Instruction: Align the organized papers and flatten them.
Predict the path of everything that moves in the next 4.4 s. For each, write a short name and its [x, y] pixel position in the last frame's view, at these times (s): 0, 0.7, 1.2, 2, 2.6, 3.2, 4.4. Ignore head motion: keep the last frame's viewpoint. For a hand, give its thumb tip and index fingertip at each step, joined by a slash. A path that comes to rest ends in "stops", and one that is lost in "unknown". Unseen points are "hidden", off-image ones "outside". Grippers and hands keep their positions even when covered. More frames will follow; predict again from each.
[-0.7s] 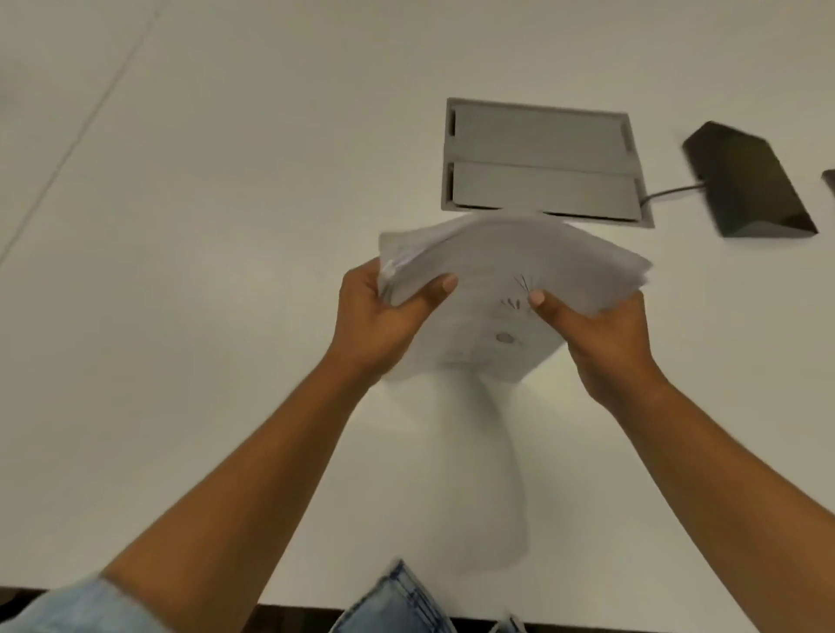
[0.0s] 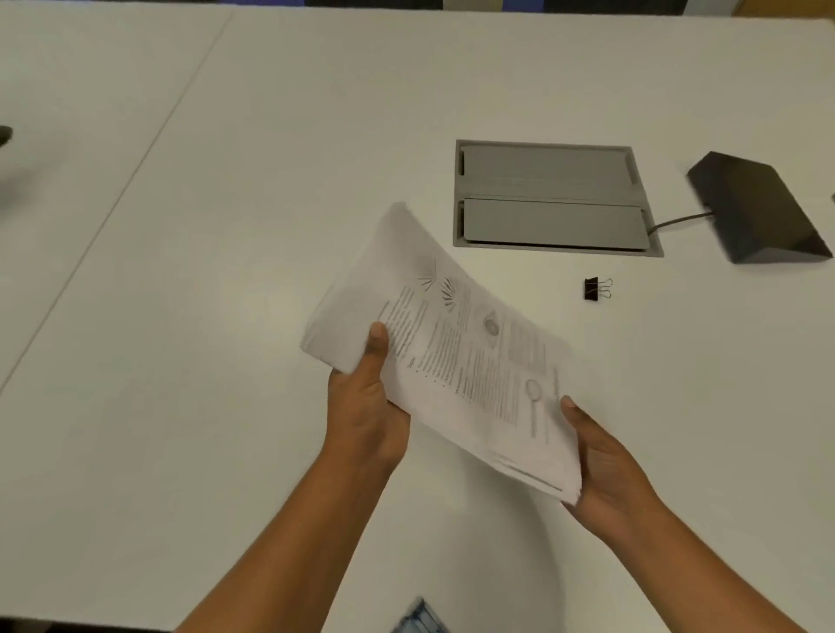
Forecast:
stack of printed papers: [457, 355] [537, 327] [525, 349] [525, 341] [546, 297] [544, 323] [542, 293]
left hand: [388, 328]/[388, 309] [434, 330]/[436, 308] [444, 333]/[444, 315] [435, 340]/[430, 292] [459, 312]/[457, 280] [480, 306]/[509, 294] [499, 250]/[502, 239]
right hand: [551, 403]/[524, 395] [617, 358]/[611, 333] [599, 363]/[600, 342] [588, 371]/[591, 349] [623, 327]/[622, 299] [583, 312]/[567, 285] [586, 299]/[579, 285]

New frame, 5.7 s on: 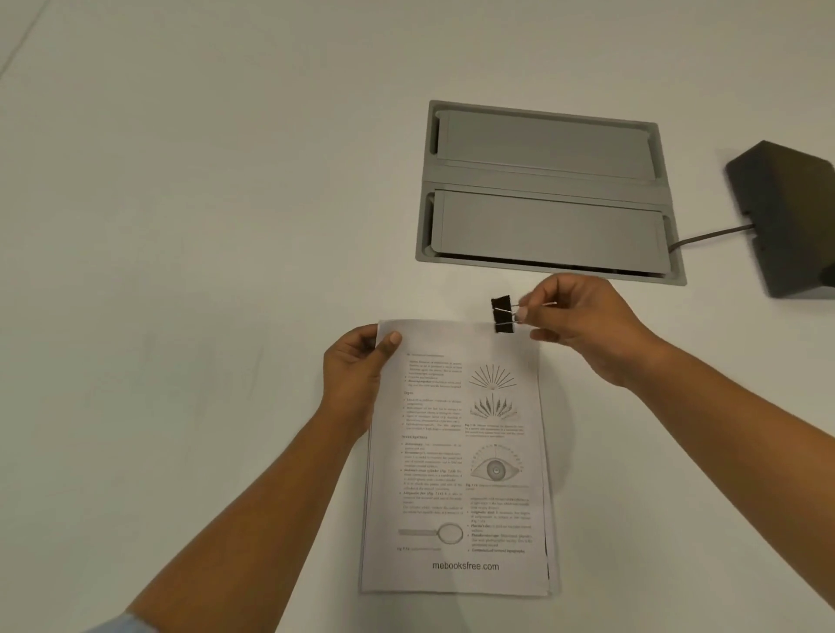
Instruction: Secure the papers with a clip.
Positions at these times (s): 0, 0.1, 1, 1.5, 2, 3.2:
black binder clip: [504, 313] [478, 327] [489, 295] [433, 318] [428, 322] [422, 323]
left hand: [399, 336]/[399, 330] [398, 337]/[398, 331] [396, 338]/[395, 328] [399, 337]/[398, 327] [398, 339]/[398, 330] [415, 419]/[375, 370]
right hand: [515, 316]/[526, 313] [496, 318]/[506, 317] [495, 288]/[506, 291] [441, 326]/[436, 293] [437, 320]/[427, 305] [522, 419]/[559, 384]

